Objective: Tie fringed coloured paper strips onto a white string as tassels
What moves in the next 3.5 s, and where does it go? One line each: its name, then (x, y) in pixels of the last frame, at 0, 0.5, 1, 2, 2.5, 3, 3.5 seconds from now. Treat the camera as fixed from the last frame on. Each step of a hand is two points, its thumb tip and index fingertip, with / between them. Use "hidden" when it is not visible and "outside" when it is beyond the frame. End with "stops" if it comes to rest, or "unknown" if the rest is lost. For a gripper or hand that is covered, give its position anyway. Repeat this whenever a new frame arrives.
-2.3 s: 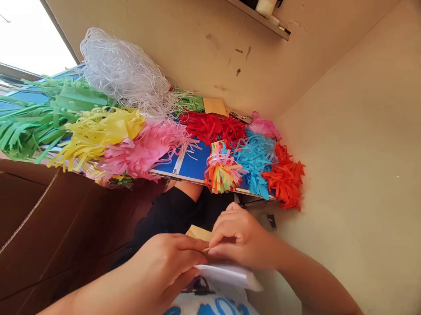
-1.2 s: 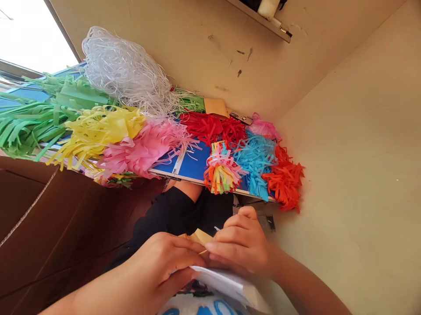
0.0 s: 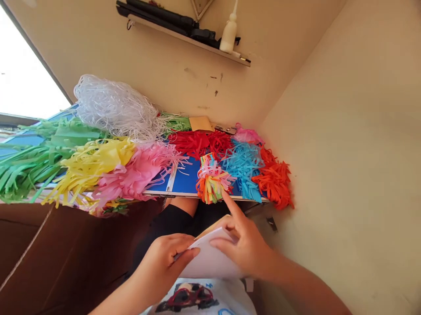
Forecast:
white printed tassel package: (214, 258) (219, 248) (223, 226) (212, 243) (197, 238) (203, 172) (151, 158)
tan paper sheet: (214, 227) hidden hidden (225, 212) (186, 205) (138, 144) (166, 145)
left hand: (200, 249)/(201, 259) (199, 238)/(189, 260) (199, 238)/(202, 236) (197, 244)/(198, 246) (154, 229)/(153, 233) (125, 156)/(115, 150) (130, 179)/(129, 161)
right hand: (214, 247)/(222, 194) (224, 223)/(235, 184) (207, 236)/(206, 236) (217, 226)/(227, 215) (248, 234)/(253, 218) (223, 201)/(215, 194) (185, 193)/(182, 176)

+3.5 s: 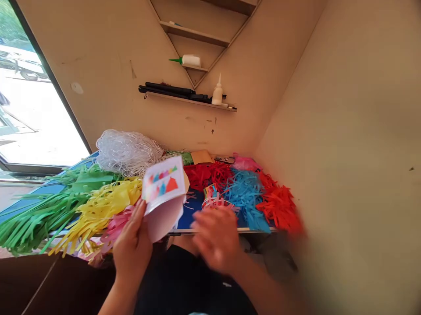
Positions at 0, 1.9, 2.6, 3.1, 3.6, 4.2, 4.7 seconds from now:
white printed tassel package: (163, 194) (205, 237) (215, 284) (227, 232) (202, 253) (200, 261) (200, 260)
multicoloured tassel bundle: (216, 199) hidden hidden (234, 207) hidden hidden hidden
left hand: (146, 215)/(146, 199) (174, 219)/(171, 207) (183, 258)/(186, 254) (191, 264)/(186, 246) (197, 258)/(189, 251) (187, 242)/(184, 230) (184, 234)/(182, 231)

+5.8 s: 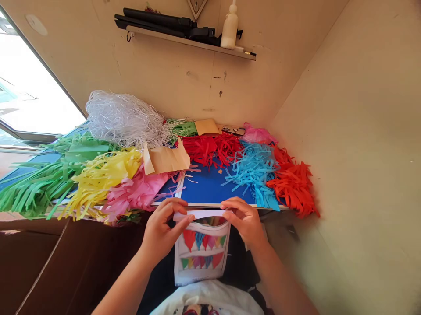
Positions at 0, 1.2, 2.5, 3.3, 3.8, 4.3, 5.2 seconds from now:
white printed tassel package: (201, 248) (202, 255) (197, 259) stops
left hand: (189, 216)/(187, 215) (194, 246)/(197, 225) (179, 233)/(197, 225) (191, 241)/(194, 225) (188, 226)/(198, 215) (189, 222)/(195, 218) (188, 229)/(194, 229)
right hand: (225, 212)/(221, 208) (224, 234)/(218, 224) (221, 234)/(214, 229) (222, 235)/(216, 227) (222, 227)/(216, 224) (220, 227)/(214, 223) (222, 231)/(215, 227)

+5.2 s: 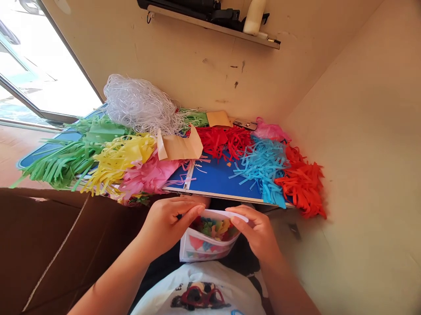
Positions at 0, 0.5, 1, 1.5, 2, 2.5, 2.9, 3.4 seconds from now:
white printed tassel package: (209, 236) (211, 246) (194, 249) (199, 251) (233, 250) (237, 247) stops
multicoloured tassel bundle: (214, 228) (215, 249) hidden hidden hidden hidden hidden hidden
left hand: (201, 211)/(207, 212) (207, 230)/(210, 228) (189, 253)/(194, 232) (196, 247)/(198, 238) (224, 241)/(225, 218) (243, 240)/(242, 224) (248, 243)/(250, 232) (236, 253)/(244, 236)
right hand: (232, 217)/(225, 212) (225, 234)/(213, 224) (211, 241)/(196, 234) (214, 240)/(203, 239) (232, 235)/(231, 234) (236, 245)/(232, 226) stops

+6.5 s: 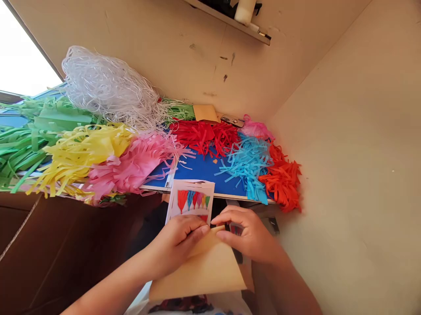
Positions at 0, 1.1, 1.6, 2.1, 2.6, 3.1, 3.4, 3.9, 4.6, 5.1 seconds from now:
white printed tassel package: (191, 208) (191, 208) (191, 208) (191, 208) (184, 228) (192, 248) (200, 247) (229, 223) (238, 219) (229, 210)
tan paper sheet: (201, 267) (199, 260) (121, 241) hidden hidden hidden hidden hidden hidden hidden
left hand: (210, 226)/(203, 246) (199, 227)/(196, 242) (95, 218)/(93, 226) (133, 193)/(129, 192) (143, 239)/(133, 253) (195, 238)/(204, 226) (190, 245)/(209, 235) (215, 237)/(225, 236) (220, 229)/(233, 223) (218, 226)/(234, 220)
right hand: (218, 232)/(211, 228) (212, 230)/(204, 229) (256, 223)/(254, 222) (222, 203)/(227, 187) (201, 199)/(211, 173) (210, 237)/(222, 206) (223, 244)/(241, 202) (245, 236)/(279, 194) (273, 244)/(301, 205) (241, 228)/(239, 226)

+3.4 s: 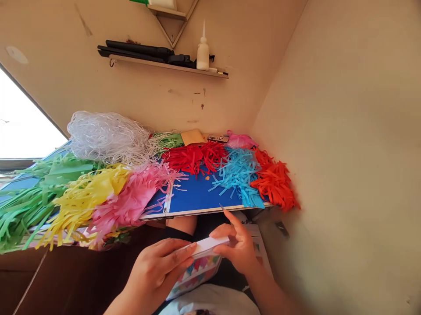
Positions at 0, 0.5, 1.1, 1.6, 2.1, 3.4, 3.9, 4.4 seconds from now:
white printed tassel package: (199, 262) (220, 232) (227, 227) (221, 221) (218, 226) (179, 245) hidden hidden
left hand: (186, 259)/(201, 246) (206, 247)/(214, 243) (210, 239)/(220, 231) (210, 237)/(220, 227) (211, 239)/(221, 226) (127, 232)/(136, 230) unknown
right hand: (216, 254)/(227, 210) (232, 240)/(250, 196) (251, 241)/(267, 201) (227, 233)/(227, 232) (226, 231)/(228, 235) (217, 236)/(222, 216) (213, 229)/(213, 223) (188, 205)/(185, 202)

